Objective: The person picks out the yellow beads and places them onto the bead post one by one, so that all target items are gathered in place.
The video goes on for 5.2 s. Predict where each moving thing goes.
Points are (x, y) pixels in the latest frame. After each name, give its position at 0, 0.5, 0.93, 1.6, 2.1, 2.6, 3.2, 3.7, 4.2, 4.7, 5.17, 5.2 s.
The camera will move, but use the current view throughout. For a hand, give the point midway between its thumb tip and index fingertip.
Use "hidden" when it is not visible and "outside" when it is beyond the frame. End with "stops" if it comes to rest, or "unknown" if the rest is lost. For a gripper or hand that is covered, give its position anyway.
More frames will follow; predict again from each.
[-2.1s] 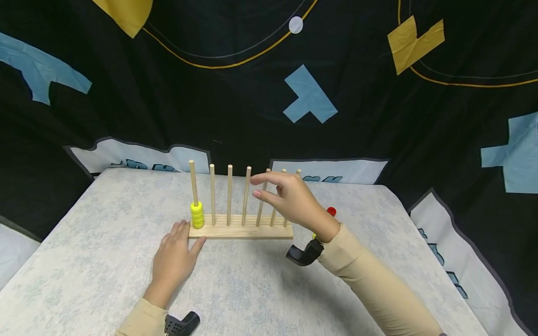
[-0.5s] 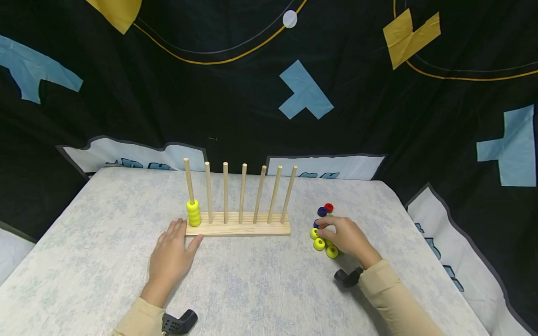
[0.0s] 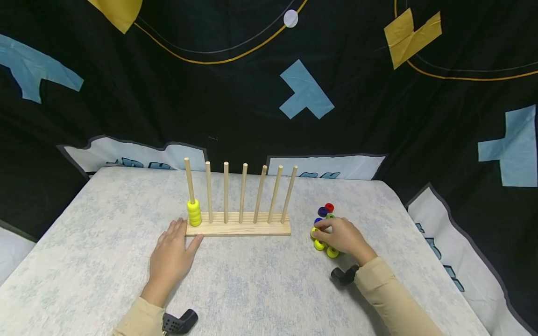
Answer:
yellow bead: (314, 232) (314, 232) (309, 227) (276, 225) (254, 209) (245, 179) (235, 158) (220, 153) (193, 153) (187, 154) (193, 199) (193, 199)
right hand: (306, 230) (305, 230) (299, 226) (266, 225) (246, 209) (236, 179) (226, 157) (211, 151) (184, 153) (178, 155) (182, 154) (183, 154)

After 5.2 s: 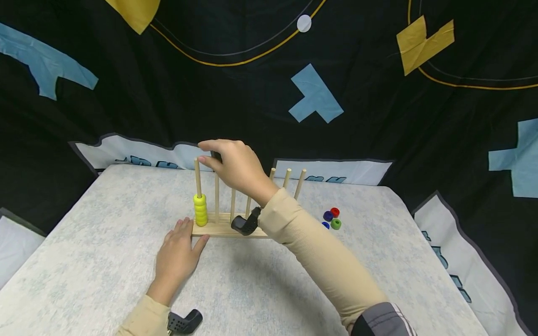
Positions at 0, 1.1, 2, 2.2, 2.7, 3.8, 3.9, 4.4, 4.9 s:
yellow bead: hidden hidden (338, 245) (338, 245) (337, 245) (339, 238) (338, 236) (319, 233) (279, 234)
right hand: (194, 155) (244, 198) (315, 211) (326, 224) (330, 239) (329, 234) (329, 232) (309, 229) (272, 231)

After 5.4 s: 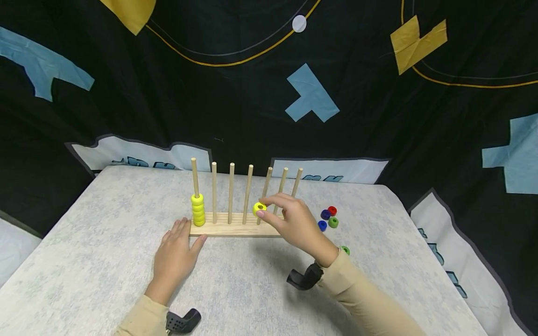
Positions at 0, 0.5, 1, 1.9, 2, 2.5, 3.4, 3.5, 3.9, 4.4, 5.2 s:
yellow bead: (260, 209) (245, 167) (223, 153) (197, 190) stops
yellow bead: (322, 246) (322, 246) (322, 246) (322, 246) (322, 246) (322, 246) (322, 246) (322, 246) (322, 246) (323, 245) (282, 230)
right hand: (251, 209) (239, 165) (217, 152) (188, 156) (189, 156) (207, 170) (287, 194) (295, 196) (312, 222) (313, 243) (273, 229)

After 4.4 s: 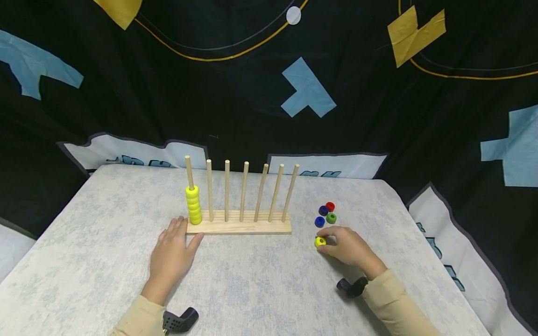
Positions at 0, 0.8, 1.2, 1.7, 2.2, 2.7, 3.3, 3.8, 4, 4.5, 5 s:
yellow bead: (320, 242) (279, 228) (257, 214) (246, 172) (231, 153) (198, 152) (192, 184) stops
right hand: (310, 240) (270, 227) (248, 214) (236, 174) (222, 153) (189, 153) (182, 156) (206, 171) (230, 180) (290, 195) (315, 229)

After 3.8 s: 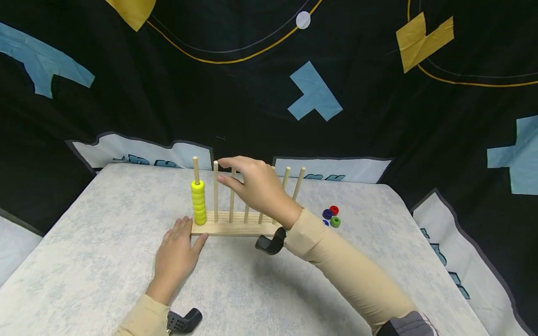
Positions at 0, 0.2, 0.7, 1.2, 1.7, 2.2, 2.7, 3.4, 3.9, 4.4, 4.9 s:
yellow bead: hidden hidden (337, 254) (337, 254) (337, 253) (313, 245) (275, 231) (261, 167) (238, 155) (199, 152) (198, 177)
right hand: (213, 172) (237, 181) (295, 197) (320, 232) (327, 251) (303, 243) (266, 230) (251, 167) (228, 154) (191, 153) unknown

